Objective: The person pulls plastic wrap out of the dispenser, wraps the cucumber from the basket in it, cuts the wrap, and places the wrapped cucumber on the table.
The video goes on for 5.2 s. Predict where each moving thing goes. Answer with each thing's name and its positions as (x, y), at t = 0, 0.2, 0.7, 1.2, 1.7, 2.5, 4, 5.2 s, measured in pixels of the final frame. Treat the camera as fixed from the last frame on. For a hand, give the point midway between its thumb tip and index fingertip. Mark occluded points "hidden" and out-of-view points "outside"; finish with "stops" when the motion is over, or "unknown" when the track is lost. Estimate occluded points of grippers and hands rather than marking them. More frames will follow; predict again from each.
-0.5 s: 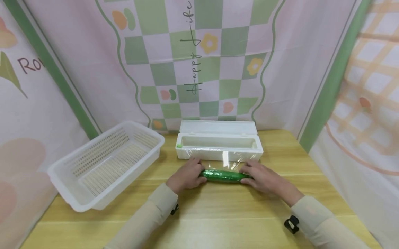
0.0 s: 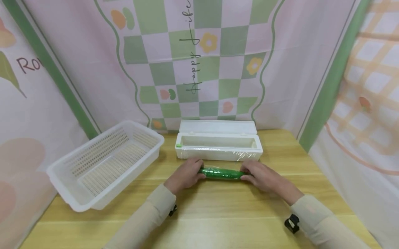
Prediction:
green cucumber: (222, 174) (222, 173) (223, 173) (223, 172) (223, 170) (224, 166) (222, 159) (222, 148)
clear plastic wrap: (219, 161) (219, 161) (220, 161) (220, 160) (220, 159) (221, 157) (221, 153) (222, 146)
left hand: (212, 174) (210, 174) (209, 174) (208, 167) (209, 167) (209, 165) (210, 159) (205, 144)
right hand: (249, 177) (248, 175) (249, 177) (250, 173) (250, 171) (251, 169) (250, 159) (252, 151)

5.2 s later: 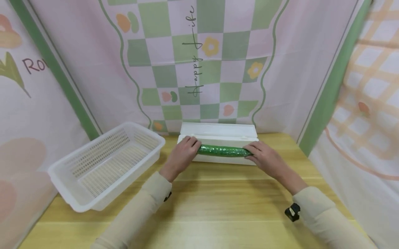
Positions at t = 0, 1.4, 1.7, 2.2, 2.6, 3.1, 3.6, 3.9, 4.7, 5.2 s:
green cucumber: (223, 151) (226, 133) (227, 132) (225, 157) (224, 171) (222, 177) (220, 177) (220, 175) (221, 170) (221, 169)
clear plastic wrap: (223, 149) (224, 142) (224, 143) (220, 154) (221, 161) stops
left hand: (206, 146) (207, 132) (208, 133) (206, 159) (205, 172) (206, 177) (206, 177) (206, 175) (209, 168) (207, 165)
right hand: (252, 153) (259, 134) (260, 133) (260, 158) (255, 171) (253, 177) (250, 177) (249, 175) (249, 170) (250, 164)

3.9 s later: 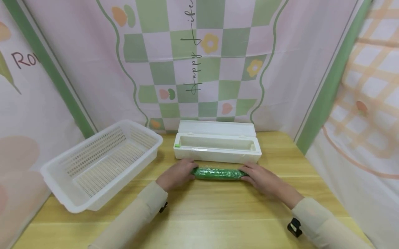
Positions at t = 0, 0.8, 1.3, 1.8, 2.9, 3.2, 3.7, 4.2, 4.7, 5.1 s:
clear plastic wrap: (218, 162) (220, 160) (220, 159) (207, 161) stops
small green slide cutter: (177, 145) (177, 145) (177, 145) (177, 145) (177, 145) (177, 144) (178, 144) (181, 145) (194, 146) (217, 147)
left hand: (204, 174) (208, 167) (205, 163) (189, 149) stops
right hand: (248, 174) (248, 169) (249, 163) (239, 155) (191, 143) (185, 143) (186, 145) (190, 145) (201, 146) (225, 148)

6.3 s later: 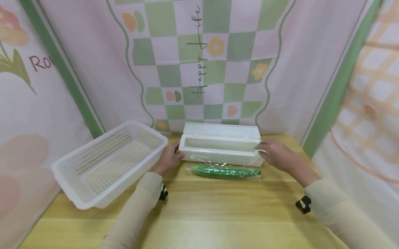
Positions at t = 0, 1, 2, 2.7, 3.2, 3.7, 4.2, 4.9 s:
green cucumber: (225, 172) (225, 173) (225, 187) (225, 184) (225, 180) (225, 177) stops
clear plastic wrap: (223, 165) (224, 167) (225, 181) (225, 178) stops
left hand: (192, 150) (213, 172) (215, 188) (218, 183) (221, 180) (223, 177) stops
right hand: (264, 153) (243, 175) (245, 189) (243, 186) (241, 180) (239, 177) stops

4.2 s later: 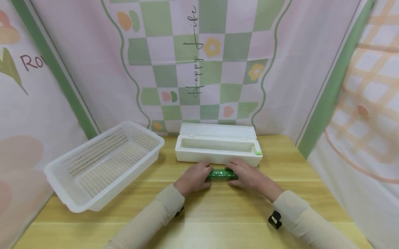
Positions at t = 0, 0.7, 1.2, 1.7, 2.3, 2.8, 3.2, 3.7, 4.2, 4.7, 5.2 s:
green cucumber: (222, 174) (221, 176) (220, 179) (215, 174) (215, 174) (214, 174) (212, 175) (212, 175) (212, 176) (215, 175) (216, 175)
clear plastic wrap: (222, 174) (221, 176) (220, 179) (215, 174) stops
left hand: (219, 177) (221, 177) (224, 180) (217, 174) (214, 175) (215, 175) (215, 176) (213, 177) (213, 178) (219, 177) (200, 173)
right hand: (235, 176) (233, 178) (231, 182) (242, 178) (244, 181) (243, 182) (243, 186) (237, 178) (232, 176) (225, 178) (232, 178)

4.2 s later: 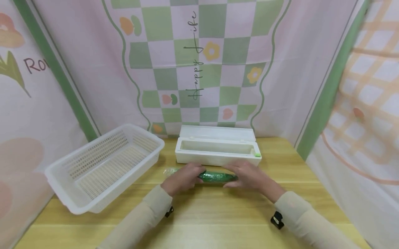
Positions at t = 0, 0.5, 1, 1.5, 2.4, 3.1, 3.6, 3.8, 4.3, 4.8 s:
green cucumber: (212, 177) (215, 176) (216, 176) (219, 176) (219, 173) (219, 173) (218, 173) (218, 173) (220, 168) (219, 172)
clear plastic wrap: (212, 177) (215, 176) (214, 176) (216, 176) (218, 173) (217, 173) (216, 173) (216, 173) (218, 168) (217, 172)
left hand: (213, 179) (219, 178) (200, 175) (202, 175) (196, 167) (198, 169) (199, 175) (200, 176) (197, 168) (197, 171)

